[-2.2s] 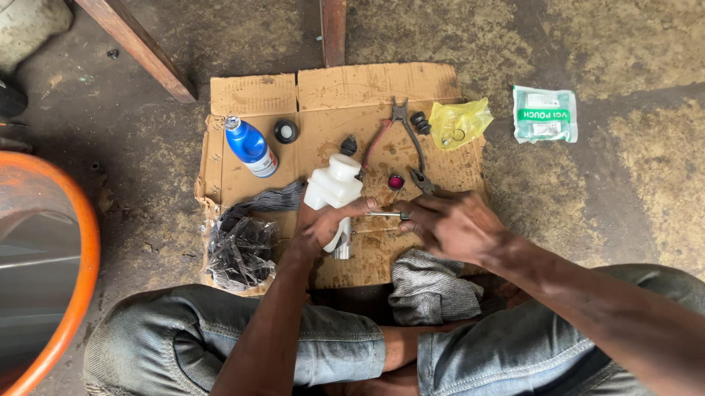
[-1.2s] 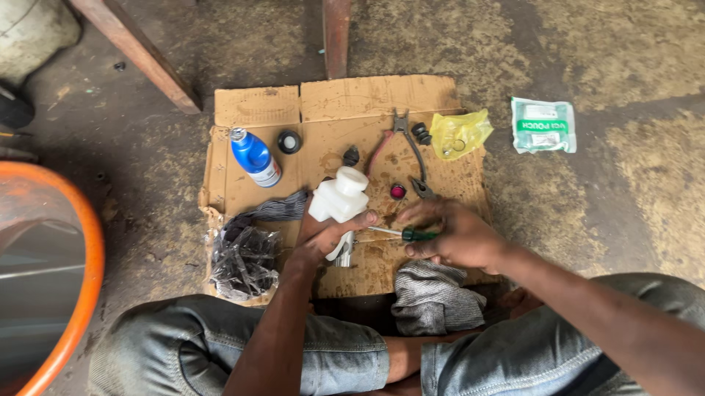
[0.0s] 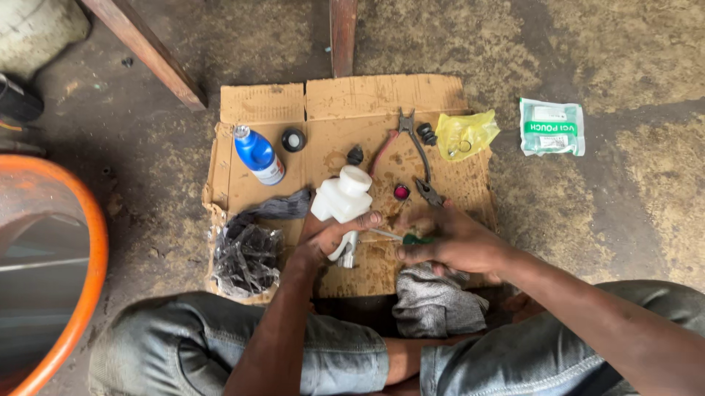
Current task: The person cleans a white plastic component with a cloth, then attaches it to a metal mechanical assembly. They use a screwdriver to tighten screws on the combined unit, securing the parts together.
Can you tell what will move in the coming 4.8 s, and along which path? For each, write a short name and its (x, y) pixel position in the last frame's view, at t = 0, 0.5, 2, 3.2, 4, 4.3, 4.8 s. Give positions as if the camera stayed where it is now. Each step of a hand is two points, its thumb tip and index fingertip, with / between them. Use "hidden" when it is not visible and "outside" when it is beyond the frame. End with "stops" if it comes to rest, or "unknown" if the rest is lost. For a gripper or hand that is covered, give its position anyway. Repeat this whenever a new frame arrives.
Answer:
metal cylinder assembly with white plastic reservoir: (344, 209) (350, 211) (359, 223) (370, 229) (334, 213) (336, 212) (351, 213)
green-handled screwdriver: (410, 240) (421, 248) (422, 260) (422, 271) (412, 224) (412, 225) (411, 242)
left hand: (377, 220)/(360, 194) (387, 224)/(367, 195) (391, 252)/(359, 194) (395, 258)/(379, 211) (334, 188)/(359, 191) (343, 187)/(361, 192) (388, 225)/(360, 197)
right hand: (406, 251)/(404, 233) (416, 244)/(408, 247) (419, 243)/(415, 270) (416, 254)/(408, 285) (419, 238)/(410, 218) (419, 239)/(407, 217) (408, 238)/(405, 238)

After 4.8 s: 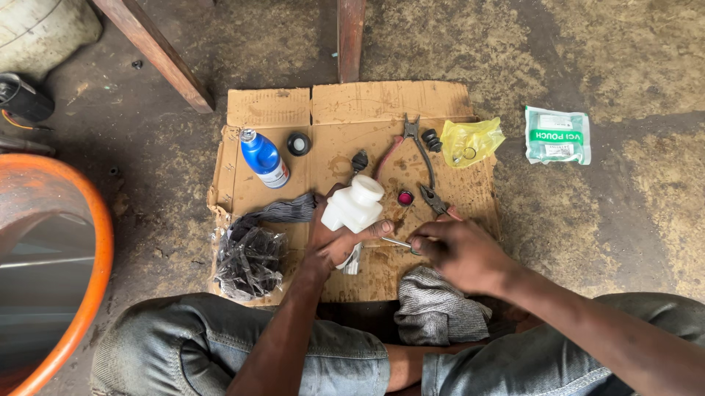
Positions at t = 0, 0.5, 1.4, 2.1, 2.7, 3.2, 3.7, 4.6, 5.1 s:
metal cylinder assembly with white plastic reservoir: (354, 216) (349, 210) (351, 215) (339, 209) (332, 206) (333, 206) (340, 209) (341, 210) (345, 212)
green-handled screwdriver: (414, 246) (414, 242) (409, 246) (413, 231) (402, 242) (401, 246) (401, 245) (408, 251) (412, 261)
left hand: (391, 229)/(363, 200) (388, 224)/(362, 192) (390, 227)/(370, 201) (373, 210)/(359, 192) (360, 198)/(354, 191) (362, 198)/(354, 193) (378, 211)/(361, 195) (379, 212)/(358, 193) (384, 217)/(357, 190)
right hand: (411, 242)/(408, 242) (410, 244)/(406, 236) (417, 251)/(413, 237) (412, 239)/(411, 233) (402, 253)/(401, 240) (404, 258)/(400, 241) (416, 255)/(405, 238) (411, 260)/(408, 247) (411, 251)/(404, 250)

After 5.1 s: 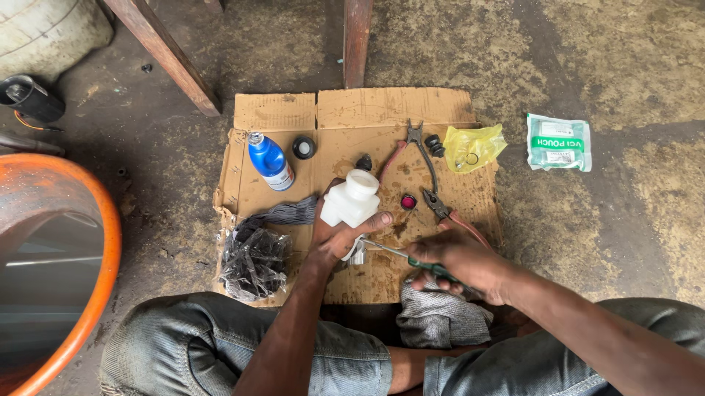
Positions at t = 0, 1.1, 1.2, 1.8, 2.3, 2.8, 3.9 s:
metal cylinder assembly with white plastic reservoir: (351, 212) (350, 206) (350, 207) (350, 206) (346, 205) (349, 205) (326, 203)
green-handled screwdriver: (416, 262) (412, 245) (410, 245) (410, 250) (407, 246) (405, 246) (429, 238)
left hand: (390, 218)/(364, 191) (390, 210)/(360, 188) (390, 212)/(361, 187) (390, 212)/(362, 186) (386, 207)/(357, 184) (387, 212)/(364, 186) (355, 199)/(348, 188)
right hand: (415, 253)/(408, 251) (410, 257)/(410, 231) (425, 254)/(415, 233) (418, 259)/(423, 260) (421, 259)/(417, 236) (421, 266)/(411, 236) (434, 250)/(436, 236)

